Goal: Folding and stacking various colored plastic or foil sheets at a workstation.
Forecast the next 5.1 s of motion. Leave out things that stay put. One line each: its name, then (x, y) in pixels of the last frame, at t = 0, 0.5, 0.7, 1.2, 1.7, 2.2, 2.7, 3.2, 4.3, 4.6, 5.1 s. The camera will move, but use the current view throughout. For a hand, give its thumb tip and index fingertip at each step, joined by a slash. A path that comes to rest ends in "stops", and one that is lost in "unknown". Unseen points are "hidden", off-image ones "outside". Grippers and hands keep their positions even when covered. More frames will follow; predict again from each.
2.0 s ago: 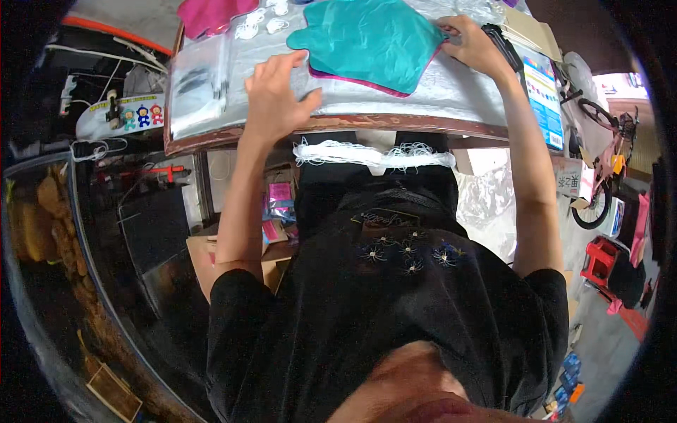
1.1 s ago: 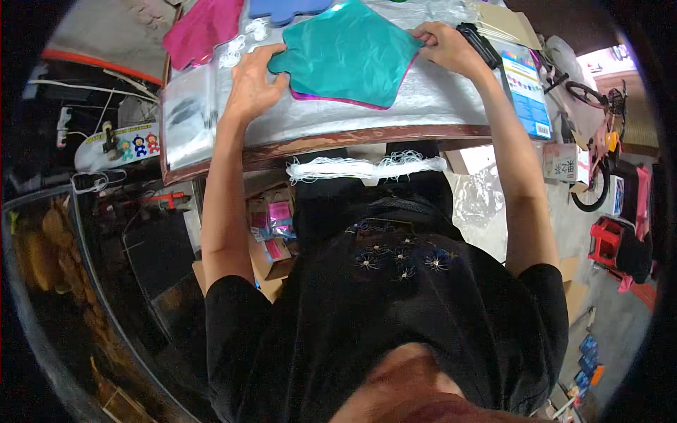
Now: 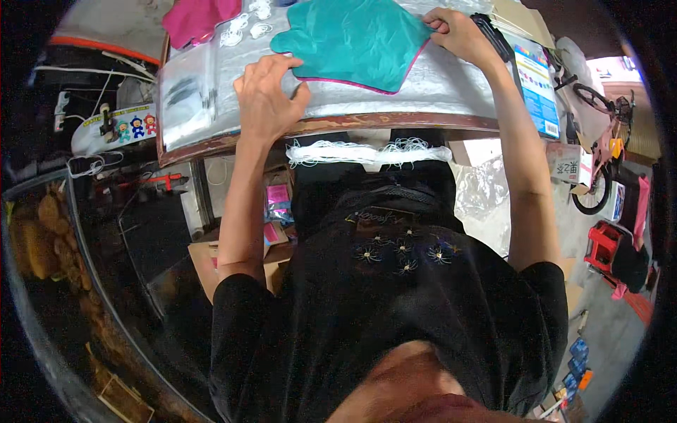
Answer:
stack of teal and pink foil balloon sheets: (355, 43) (355, 39) (352, 41) (350, 43) (353, 44) (354, 44) (354, 45) (353, 45) (336, 36) (339, 35) (344, 38)
left hand: (301, 85)/(300, 63) (303, 83)/(300, 63) (300, 84)/(297, 66) (300, 84)/(293, 65) (278, 70)/(270, 45) (286, 52)/(289, 25) (285, 49)/(293, 27) (299, 75)/(308, 60) (294, 72)/(286, 54) (299, 59)/(284, 62) (303, 58)/(288, 65)
right hand: (436, 35)/(426, 19) (428, 19)/(421, 10) (413, 10)/(403, 4) (424, 25)/(416, 7) (435, 39)/(428, 19) (437, 43)/(430, 24) (423, 56)/(401, 45) (426, 63)/(398, 44) (401, 60)/(402, 51) (401, 58)/(406, 52) (399, 53)/(408, 54)

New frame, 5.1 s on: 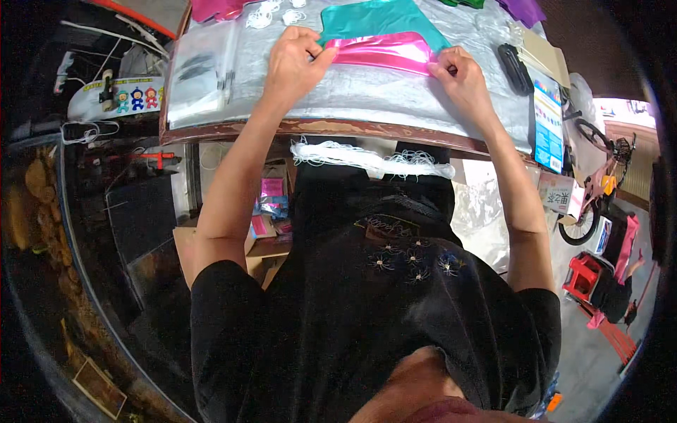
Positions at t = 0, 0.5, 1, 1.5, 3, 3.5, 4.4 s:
stack of teal and pink foil balloon sheets: (381, 42) (383, 39) (397, 38) (402, 37) (388, 42) (392, 53) (401, 52)
left hand: (335, 53)/(318, 58) (326, 41)/(315, 37) (395, 60)/(405, 49) (391, 58)/(400, 46) (381, 40)/(376, 28) (377, 47)/(379, 32) (387, 32)/(394, 23)
right hand: (431, 68)/(438, 70) (432, 64)/(445, 68) (432, 67)/(442, 68) (442, 84)/(440, 59) (413, 55)/(410, 49) (403, 71)/(399, 64) (402, 74)/(401, 67)

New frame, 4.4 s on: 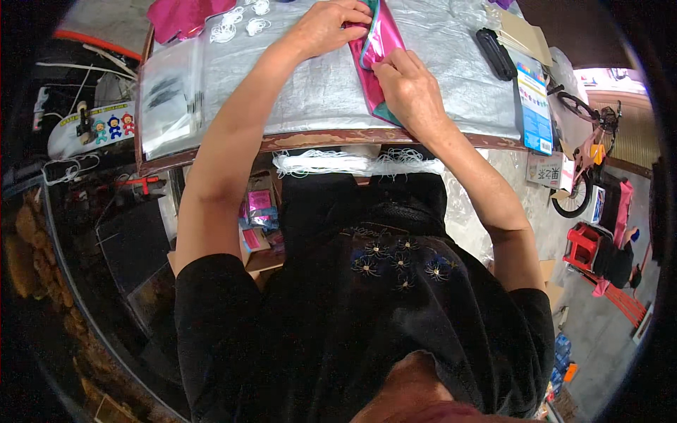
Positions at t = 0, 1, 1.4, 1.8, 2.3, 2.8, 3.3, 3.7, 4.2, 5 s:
left hand: (361, 30)/(367, 19) (382, 53)/(375, 36) (391, 62)/(385, 34) (392, 63)/(387, 40) (383, 61)/(383, 45) (368, 22)/(367, 6) (379, 49)/(377, 36) (378, 57)/(378, 45) (378, 56)/(383, 46) (363, 57)/(368, 55)
right hand: (382, 75)/(379, 68) (394, 77)/(390, 67) (398, 30)/(407, 27) outside (391, 60)/(386, 32) (392, 62)/(375, 32) (394, 68)/(379, 39) (389, 14)/(402, 2) (401, 48)/(415, 42) (425, 55)/(402, 47)

